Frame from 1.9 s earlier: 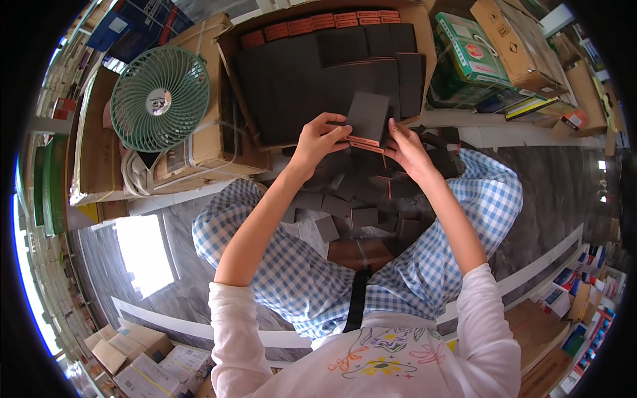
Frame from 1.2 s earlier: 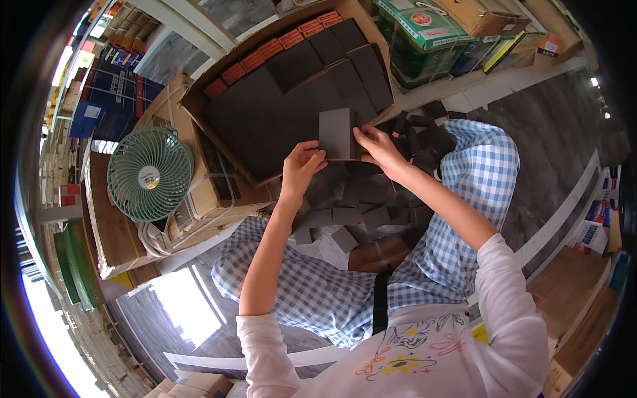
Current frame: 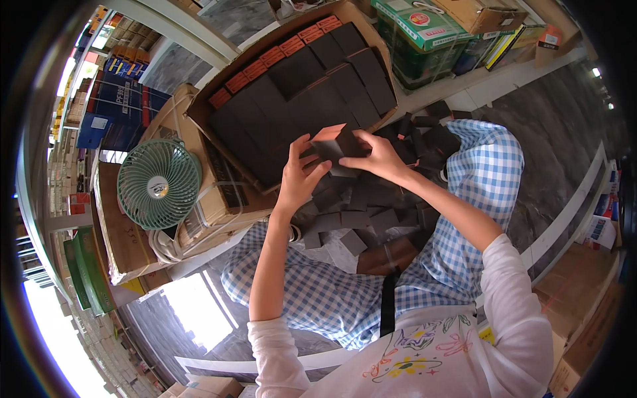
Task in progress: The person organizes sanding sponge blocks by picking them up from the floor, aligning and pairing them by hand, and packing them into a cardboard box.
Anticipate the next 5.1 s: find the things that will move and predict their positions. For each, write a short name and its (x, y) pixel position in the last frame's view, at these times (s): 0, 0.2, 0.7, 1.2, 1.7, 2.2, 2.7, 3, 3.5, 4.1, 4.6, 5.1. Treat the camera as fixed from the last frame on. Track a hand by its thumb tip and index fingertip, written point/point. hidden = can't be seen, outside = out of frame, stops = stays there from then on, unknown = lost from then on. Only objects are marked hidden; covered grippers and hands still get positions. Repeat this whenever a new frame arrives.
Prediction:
pair of black and orange sanding sponges: (338, 148) (334, 153) (330, 156) (325, 162) (274, 89) (287, 73) (288, 82) (289, 84) (265, 97) stops
left hand: (328, 162)/(311, 140) (335, 163)/(313, 139) (335, 161)/(314, 139) (320, 178)/(326, 145) (279, 104)/(267, 71) (285, 68)/(280, 56) (286, 76)/(278, 76) (282, 75)/(273, 64) (333, 163)/(327, 155) (352, 212)/(353, 211) (352, 223)/(346, 205) (350, 222)/(347, 210)
right hand: (343, 163)/(347, 142) (344, 176)/(344, 140) (343, 176)/(340, 142) (347, 178)/(340, 147) (361, 139)/(348, 107) (374, 156)/(366, 142) (380, 153)/(373, 140) (382, 151)/(376, 137) (388, 164)/(380, 149) (386, 234)/(382, 211) (386, 231)/(378, 209) (385, 219)/(375, 208)

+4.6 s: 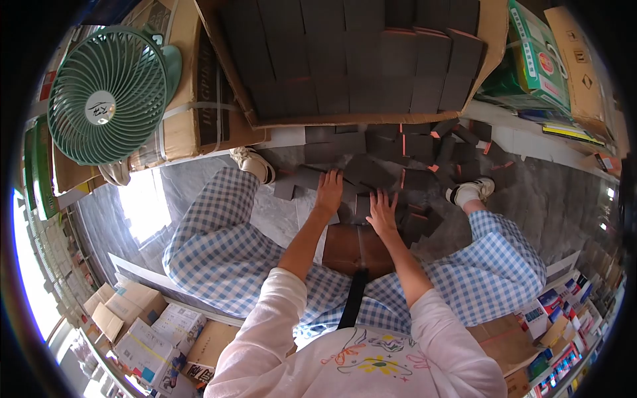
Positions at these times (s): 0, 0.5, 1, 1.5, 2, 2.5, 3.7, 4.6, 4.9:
black and orange sanding sponge: hidden hidden hidden (356, 174) (375, 156) (391, 143) (350, 162) (348, 153) (346, 152)
black and orange sanding sponge: hidden hidden (374, 191) (394, 190) (445, 184) hidden (413, 218) (386, 220) (397, 219)
left hand: (338, 194)/(341, 172) (336, 191)/(339, 176) (341, 188)/(343, 181) (345, 188)/(349, 171) (356, 166)/(341, 147) (371, 154)/(358, 135) (330, 171)/(321, 162) (329, 163)/(319, 151) (329, 162)/(319, 151)
right hand: (368, 218)/(372, 193) (373, 206)/(369, 190) (374, 209)/(385, 181) (386, 207)/(399, 187) (434, 202)/(454, 170) unknown

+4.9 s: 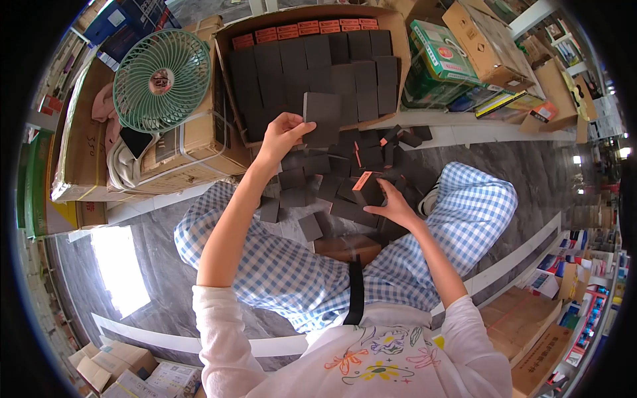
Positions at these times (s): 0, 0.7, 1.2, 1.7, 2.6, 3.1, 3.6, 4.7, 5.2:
black and orange sanding sponge: (321, 118) (318, 113) (316, 104) (323, 108) (332, 82) (331, 82) (306, 62) (309, 72) (309, 94)
black and orange sanding sponge: (369, 190) (343, 201) (328, 220) (390, 176) (357, 78) (348, 84) (365, 79) (338, 89) (330, 106)
left hand: (312, 123)/(305, 123) (308, 119)/(300, 120) (306, 108)/(299, 109) (312, 115)/(305, 116) (316, 85)/(319, 88) (323, 83)/(321, 87) (287, 64)/(313, 62) (302, 75)/(299, 77) (305, 80)/(302, 100)
right hand: (365, 210)/(378, 178) (342, 226)/(355, 185) (330, 244)/(337, 203) (390, 199)/(400, 160) (373, 71)/(342, 82) (352, 83)/(339, 89) (365, 77)/(360, 86) (349, 92)/(352, 85) (344, 111)/(343, 90)

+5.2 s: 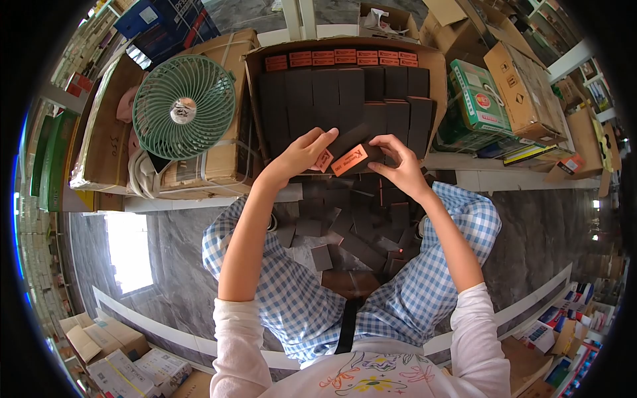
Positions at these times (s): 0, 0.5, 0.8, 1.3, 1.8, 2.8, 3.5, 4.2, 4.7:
black and orange sanding sponge: (336, 146) (334, 143) (339, 137) (353, 144) (356, 149) (358, 150) (357, 144) (359, 158) (362, 159)
black and orange sanding sponge: (356, 159) (361, 151) (362, 145) (365, 154) (364, 160) (365, 160) (363, 149) (359, 168) (362, 171)
left hand: (334, 133)/(329, 149) (354, 169)/(337, 137) (355, 155)/(340, 128) (358, 167)/(353, 129) (358, 172)/(351, 130) (356, 174)/(348, 124) (351, 151)/(327, 121) (350, 176)/(359, 140) (352, 182)/(356, 153)
right hand: (370, 166)/(372, 144) (374, 157)/(378, 137) (377, 148)/(389, 124) (374, 148)/(386, 134) (365, 156)/(382, 137) (363, 161)/(379, 140) (379, 141)/(384, 130) (374, 176)/(365, 145) (371, 178)/(364, 139)

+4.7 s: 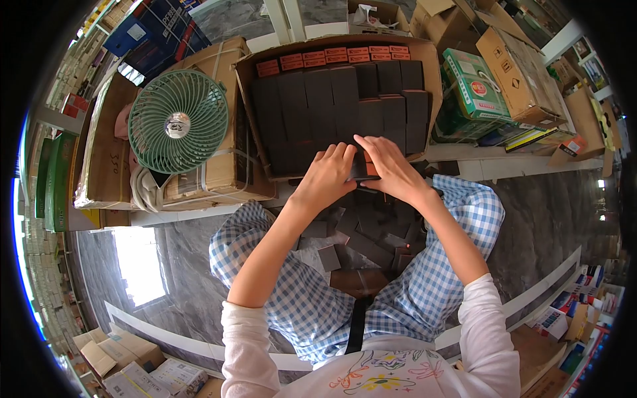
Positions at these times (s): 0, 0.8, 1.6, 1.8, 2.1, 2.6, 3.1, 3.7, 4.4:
black and orange sanding sponge: hidden hidden (316, 231) (316, 230) (316, 228) (316, 212) (338, 187) (360, 134) (354, 149)
black and orange sanding sponge: hidden hidden hidden hidden (377, 200) (370, 198) (379, 174) (395, 141) (378, 142)
left hand: (350, 181)/(351, 153) (336, 175)/(337, 158) (313, 238)/(300, 223) (314, 237)/(301, 223) (316, 233)/(303, 222) (330, 223)/(324, 207) (331, 183)/(323, 182) (344, 143)/(342, 137) (351, 167)/(351, 142)
right hand: (369, 176)/(357, 138) (390, 190)/(393, 173) (373, 210)/(387, 198) (371, 210)/(387, 194) (372, 210)/(388, 193) (370, 201)/(374, 204) (391, 176)/(394, 179) (405, 151)/(403, 151) (385, 168)/(391, 152)

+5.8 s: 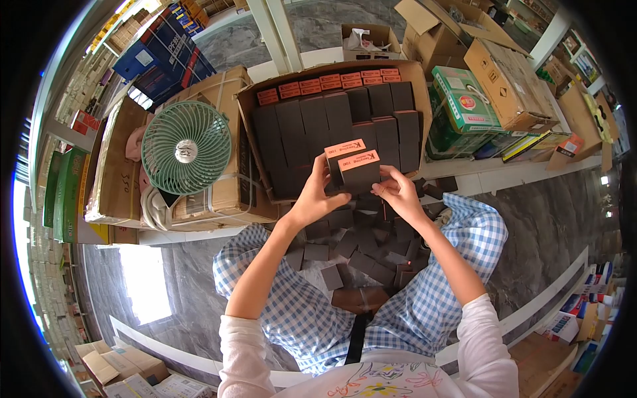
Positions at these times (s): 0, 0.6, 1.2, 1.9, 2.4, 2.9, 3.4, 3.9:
black and orange sanding sponge: (343, 159) (364, 173) (367, 174) (361, 187) (352, 160) (364, 175) (353, 176) (365, 87)
black and orange sanding sponge: (360, 171) (368, 187) (369, 187) (363, 199) (356, 171) (359, 187) (355, 191) (368, 101)
left hand: (348, 195)/(335, 152) (353, 199)/(348, 162) (355, 201)/(358, 161) (358, 210)/(359, 172) (338, 172)/(333, 164) (354, 196)/(346, 148) (349, 197)/(355, 167) (365, 99)/(367, 77)
right hand: (374, 187)/(375, 170) (390, 168)/(369, 166) (382, 170)/(368, 172) (366, 186)/(381, 172) (383, 171)/(383, 170) (372, 197)/(380, 169) (374, 205)/(380, 160) (392, 221)/(392, 203)

